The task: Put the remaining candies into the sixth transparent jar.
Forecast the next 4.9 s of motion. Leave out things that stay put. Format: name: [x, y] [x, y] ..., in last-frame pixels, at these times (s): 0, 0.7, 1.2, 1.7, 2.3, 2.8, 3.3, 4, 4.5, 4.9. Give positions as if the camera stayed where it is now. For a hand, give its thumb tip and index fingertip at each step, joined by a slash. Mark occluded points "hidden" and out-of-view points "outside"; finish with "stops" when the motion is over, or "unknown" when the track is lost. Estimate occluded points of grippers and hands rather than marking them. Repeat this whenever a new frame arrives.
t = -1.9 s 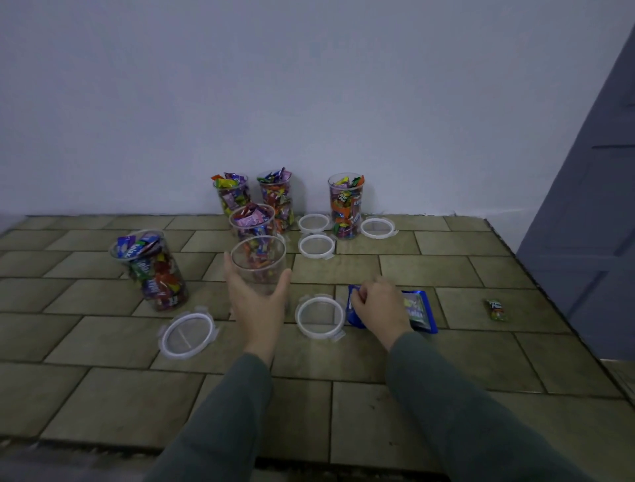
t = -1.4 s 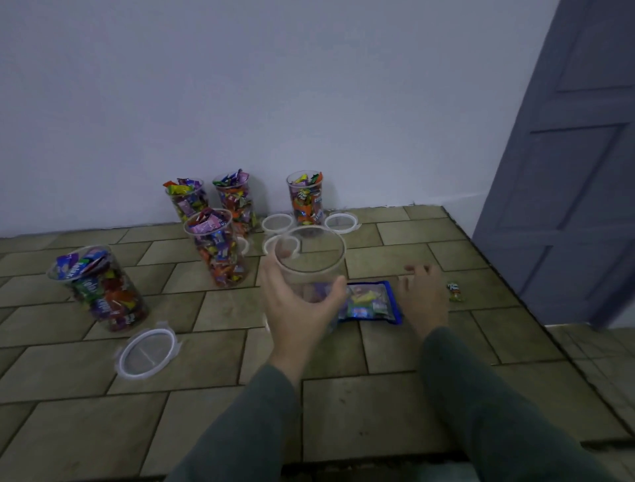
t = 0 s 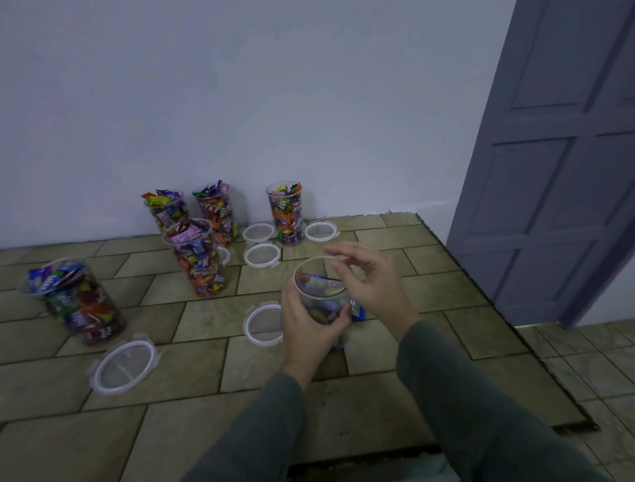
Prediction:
blue packaging bag: [329, 296] [329, 296] [315, 272] [305, 249] [303, 214] [288, 207] [258, 190] [236, 227] [218, 239] [227, 239]
left hand: [350, 309]/[306, 268] [283, 283]/[285, 282] [303, 272]/[302, 269] [293, 239]/[298, 234] [295, 214]/[299, 207] [320, 234]/[301, 188] [266, 230]/[263, 228] [226, 231]/[233, 227] [224, 239]/[232, 233] [227, 232]/[236, 227]
right hand: [332, 261]/[326, 247] [319, 273]/[320, 277] [303, 264]/[309, 268] [326, 240]/[333, 249] [325, 207]/[320, 204] [320, 195]/[302, 190] [306, 167]/[294, 168] [305, 189]/[292, 179] [312, 219]/[301, 204] [320, 222]/[313, 212]

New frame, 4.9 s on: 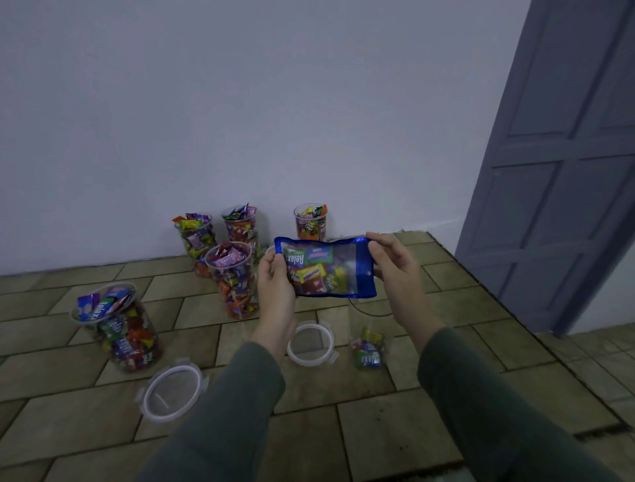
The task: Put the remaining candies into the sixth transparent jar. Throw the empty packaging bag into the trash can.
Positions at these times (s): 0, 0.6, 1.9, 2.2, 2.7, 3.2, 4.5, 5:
blue packaging bag: [325, 267] [328, 257] [341, 246] [344, 235] [343, 263] [342, 265] outside outside
left hand: [278, 255]/[283, 250] [282, 230]/[290, 231] [321, 197]/[327, 197] [322, 193]/[323, 193] [314, 237]/[308, 237] [309, 236]/[308, 249] [569, 442]/[559, 392] [569, 443]/[559, 392]
right hand: [374, 246]/[365, 237] [376, 251]/[372, 245] [371, 270]/[376, 269] [376, 256]/[373, 249] [372, 241]/[374, 259] [364, 248]/[374, 258] outside unknown

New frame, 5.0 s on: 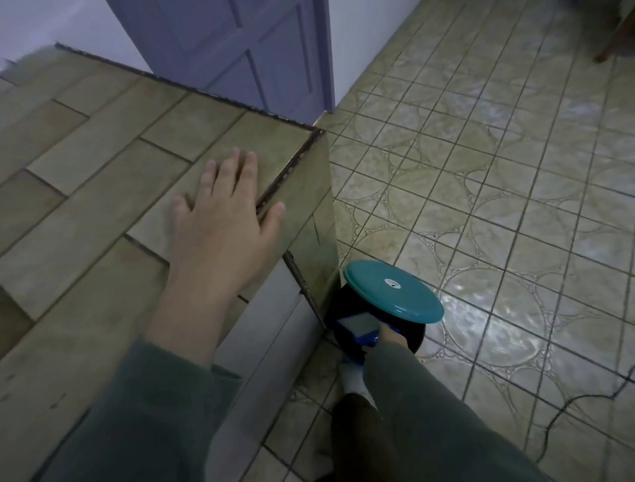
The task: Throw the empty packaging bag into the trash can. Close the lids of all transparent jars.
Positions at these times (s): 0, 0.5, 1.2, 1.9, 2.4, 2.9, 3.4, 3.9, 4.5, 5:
left hand: [277, 196]/[247, 143] [279, 198]/[246, 145] [59, 213]/[58, 187] outside unknown

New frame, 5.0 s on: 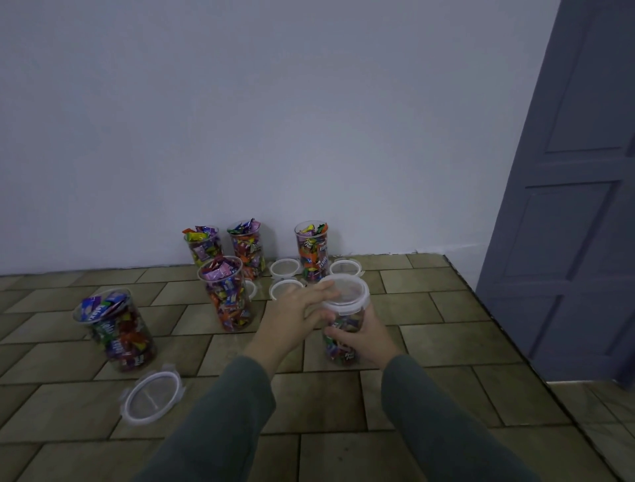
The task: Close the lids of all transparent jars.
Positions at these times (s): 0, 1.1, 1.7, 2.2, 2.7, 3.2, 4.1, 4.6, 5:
round clear clip lid: [153, 397] [163, 388] [158, 371] [176, 333] [247, 312] [250, 316] [254, 297] [272, 299] [282, 297]
clear jar of candies topped with pink wrappers: [227, 293] [229, 289] [235, 293] [244, 330] [253, 344] [253, 348] [264, 332] [277, 329] [285, 327]
left hand: [330, 312]/[339, 288] [183, 388]/[175, 385] [172, 368]/[167, 377] [163, 296]/[173, 304] [229, 279]/[240, 291] [256, 282]/[249, 278] [282, 304]/[278, 284] [276, 322]/[284, 291] [285, 319]/[284, 287]
right hand: [324, 334]/[345, 293] [207, 321]/[241, 294] [206, 299]/[244, 270] [212, 343]/[248, 300] [220, 360]/[251, 311] [221, 364]/[254, 311] [242, 335]/[268, 300] [255, 344]/[284, 295] [265, 339]/[297, 295]

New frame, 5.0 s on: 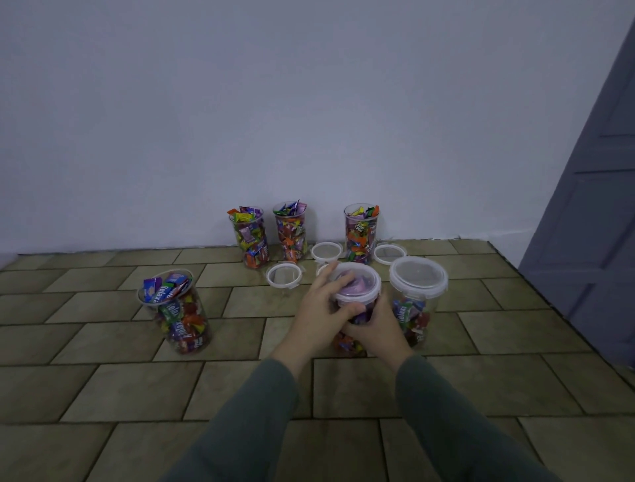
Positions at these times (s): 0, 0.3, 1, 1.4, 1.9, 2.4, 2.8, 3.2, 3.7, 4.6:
round clear clip lid: [285, 275] [285, 275] [285, 275] [281, 283] [290, 274] [244, 279] stops
clear jar of candies topped with blue wrappers: [177, 311] [177, 311] [175, 308] [211, 294] [244, 291] [247, 303] stops
left hand: [361, 305]/[356, 272] [324, 304]/[315, 277] [213, 311]/[150, 304] [237, 306]/[198, 284] [268, 309]/[231, 279] [271, 323]/[240, 291] [271, 326]/[237, 291] stops
right hand: [334, 325]/[361, 280] [324, 342]/[340, 342] [286, 290]/[284, 287] [284, 293]/[283, 292] [299, 269]/[295, 275] [267, 253]/[260, 268] [236, 266]/[256, 260] [236, 264]/[256, 260] [242, 261]/[255, 263] [221, 275]/[236, 256]

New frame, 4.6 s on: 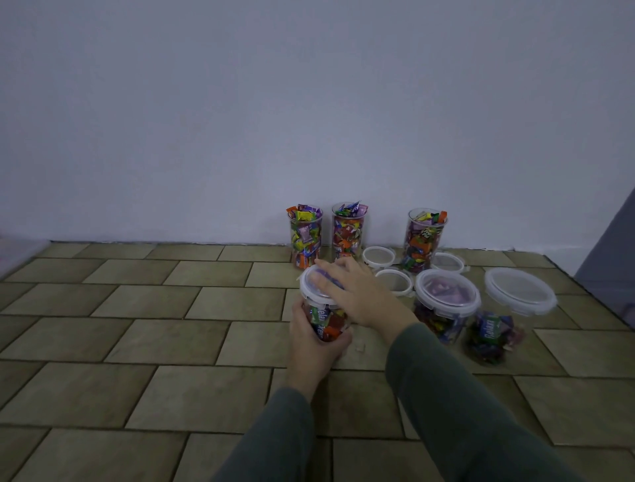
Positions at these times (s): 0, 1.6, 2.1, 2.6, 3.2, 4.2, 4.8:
clear jar with few candies: [505, 318] [505, 318] [505, 318] [505, 318] [505, 318] [494, 315] [549, 306]
round clear clip lid: [520, 289] [520, 289] [520, 289] [520, 289] [520, 289] [508, 284] [563, 281]
round clear clip lid: [447, 291] [447, 291] [447, 291] [447, 291] [447, 291] [444, 287] [408, 276]
round clear clip lid: [326, 284] [328, 284] [326, 284] [323, 288] [304, 284] hidden hidden
clear jar of candies topped with pink wrappers: [442, 317] [442, 317] [442, 317] [442, 317] [442, 317] [432, 317] [396, 306]
clear jar of candies topped with blue wrappers: [326, 312] hidden hidden [322, 319] [304, 315] [307, 311] [307, 311]
right hand: [312, 277]/[316, 256] [310, 296]/[310, 269] [344, 293]/[327, 286] [308, 283]/[308, 276] [284, 283]/[292, 260] [486, 301]/[494, 268] [499, 285]/[505, 260]

